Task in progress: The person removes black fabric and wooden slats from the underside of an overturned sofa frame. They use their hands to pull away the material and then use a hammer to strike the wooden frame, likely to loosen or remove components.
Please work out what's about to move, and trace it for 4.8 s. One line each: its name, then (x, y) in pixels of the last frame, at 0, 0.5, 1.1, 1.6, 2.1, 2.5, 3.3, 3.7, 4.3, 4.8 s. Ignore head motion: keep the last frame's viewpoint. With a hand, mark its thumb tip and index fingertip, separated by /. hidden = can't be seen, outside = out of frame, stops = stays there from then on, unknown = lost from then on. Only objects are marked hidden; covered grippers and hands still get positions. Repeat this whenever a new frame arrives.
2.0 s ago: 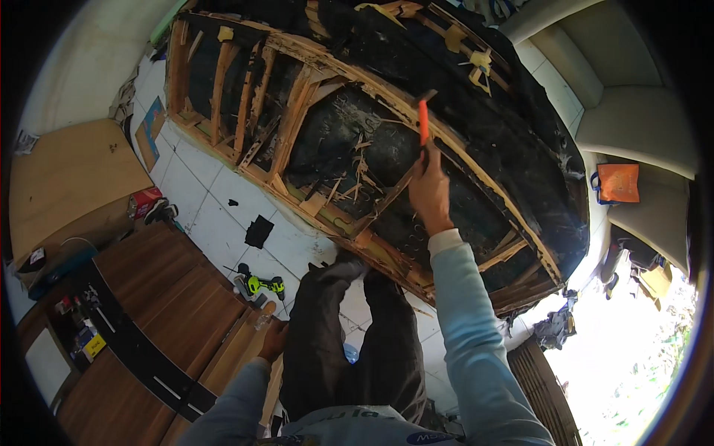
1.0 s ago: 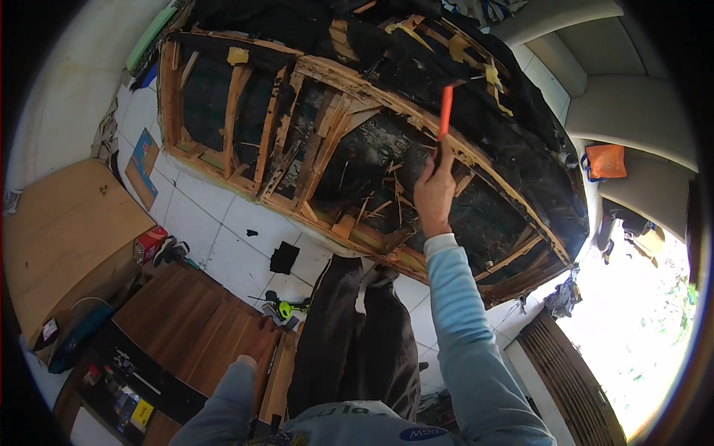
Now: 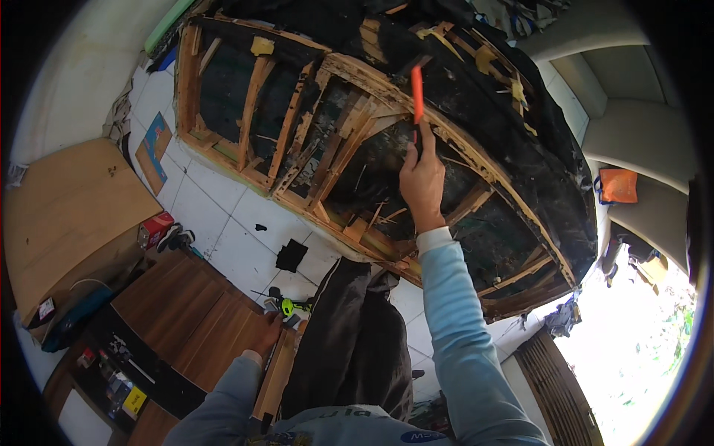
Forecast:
hammer with orange handle: (418, 103) (343, 141) (398, 48) (370, 80) (412, 40) (391, 83) (401, 92) (421, 78) (394, 61) (368, 85)
right hand: (413, 145)/(427, 117) (367, 167)/(363, 144) (396, 84)/(413, 60) (384, 102)/(389, 80) (398, 95)/(405, 67) (402, 113)/(412, 87) (398, 117)/(398, 121) (405, 113)/(417, 104) (381, 99)/(394, 84) (375, 106)/(383, 95)

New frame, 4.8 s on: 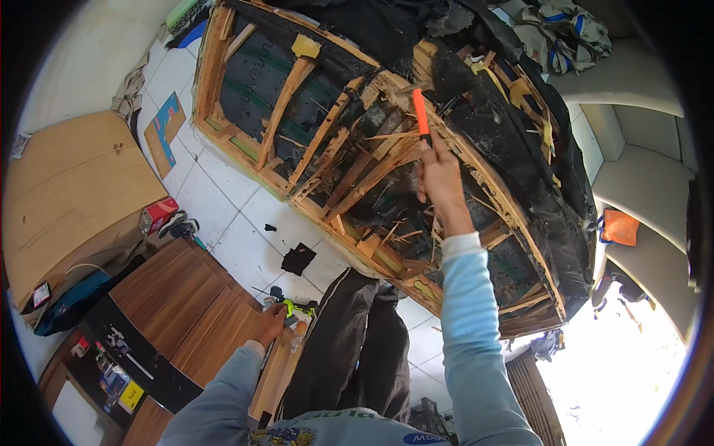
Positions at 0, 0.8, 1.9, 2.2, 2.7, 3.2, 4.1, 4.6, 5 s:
hammer with orange handle: (422, 118) (416, 113) (446, 120) (436, 145) (453, 144) (500, 146) (476, 147) (488, 166) (476, 181)
left hand: (285, 307)/(284, 305) (285, 297)/(285, 298) (284, 298)/(283, 296) (284, 294)/(282, 295) (286, 289)/(282, 289) (281, 284)/(278, 284) (289, 279)/(288, 280) (288, 284)/(286, 285) (289, 290)/(284, 290)
right hand: (427, 144)/(433, 129) (423, 145)/(429, 126) (448, 159)/(457, 140) (440, 185)/(449, 162) (460, 171)/(471, 154) (473, 183)/(481, 168) (482, 182)/(489, 167) (486, 205)/(493, 186) (477, 217)/(487, 195)

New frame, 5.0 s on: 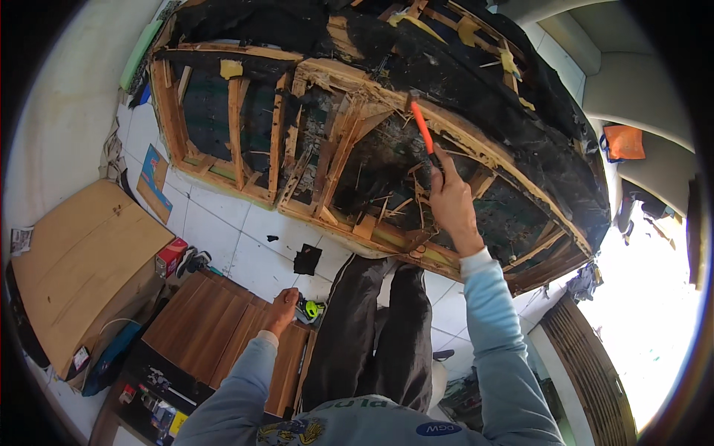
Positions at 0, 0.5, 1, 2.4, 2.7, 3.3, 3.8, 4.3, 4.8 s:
hammer with orange handle: (424, 132) (469, 103) (407, 154) (563, 136) (536, 128) (531, 133) stops
left hand: (296, 292)/(293, 293) (303, 294)/(302, 296) (304, 285)/(303, 286) (361, 118)/(343, 108) (318, 69)/(286, 78) (301, 80)/(310, 93) (304, 137)/(294, 143) (330, 88)/(332, 103) (362, 97)/(342, 118)
right hand: (438, 168)/(443, 142) (464, 158)/(471, 134) (427, 179)/(427, 158) (550, 162)/(559, 158) (530, 153)/(538, 150) stops

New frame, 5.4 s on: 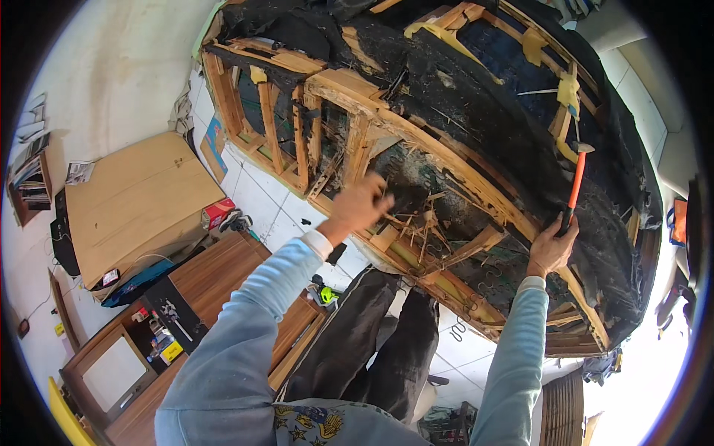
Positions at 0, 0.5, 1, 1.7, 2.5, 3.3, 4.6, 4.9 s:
hammer with orange handle: (576, 185) (577, 186) (578, 185) (579, 186) (585, 174) (378, 137) (388, 134) (397, 151)
left hand: (392, 196)/(379, 183) (382, 155)/(366, 142) (379, 112)/(383, 134) (400, 171)/(395, 172) (391, 202)/(392, 184) (316, 306)/(314, 298) (372, 310)/(361, 295) (372, 310)/(363, 298)
right hand: (562, 215)/(574, 215) (562, 215)/(574, 215) (562, 214)/(575, 213) (564, 214)/(577, 214) (552, 208)/(571, 201) (399, 162)/(401, 131) (408, 177)/(413, 148) (421, 190)/(425, 162)

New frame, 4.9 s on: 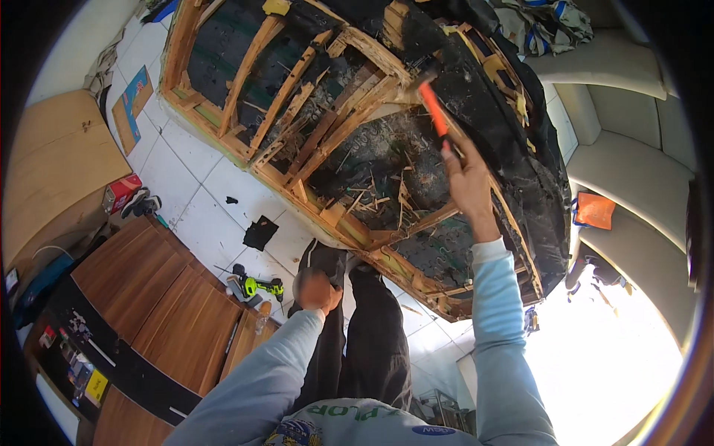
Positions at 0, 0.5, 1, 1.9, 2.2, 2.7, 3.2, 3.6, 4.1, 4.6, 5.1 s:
hammer with orange handle: (435, 114) (453, 119) (457, 82) (432, 32) (435, 26) (382, 64) (398, 54) (415, 34) (391, 72) (454, 49) (369, 122)
right hand: (455, 148)/(458, 128) (465, 148)/(472, 130) (452, 122)/(462, 103) (412, 82)/(423, 59) (412, 82)/(425, 58) (393, 99)/(400, 78) (382, 108)/(394, 85) (392, 80)/(407, 57) (402, 110)/(409, 88) (422, 100)/(439, 76) (394, 138)/(395, 119)

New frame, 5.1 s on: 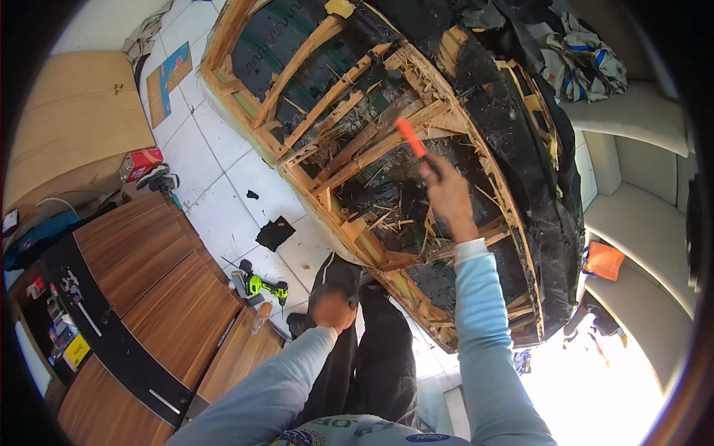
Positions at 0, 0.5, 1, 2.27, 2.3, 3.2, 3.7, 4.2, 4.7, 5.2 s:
hammer with orange handle: (414, 142) (451, 89) (446, 65) (498, 127) (486, 128) (492, 154) (548, 166) (521, 188) (604, 232) (527, 218)
right hand: (435, 162)/(440, 143) (446, 137)/(455, 113) (447, 109)/(456, 89) (479, 174)/(490, 153) (476, 174)/(487, 154) (497, 191)/(509, 172) (516, 206)/(533, 191) (519, 221)/(536, 207) (553, 235)/(565, 232) (524, 253)/(528, 253)

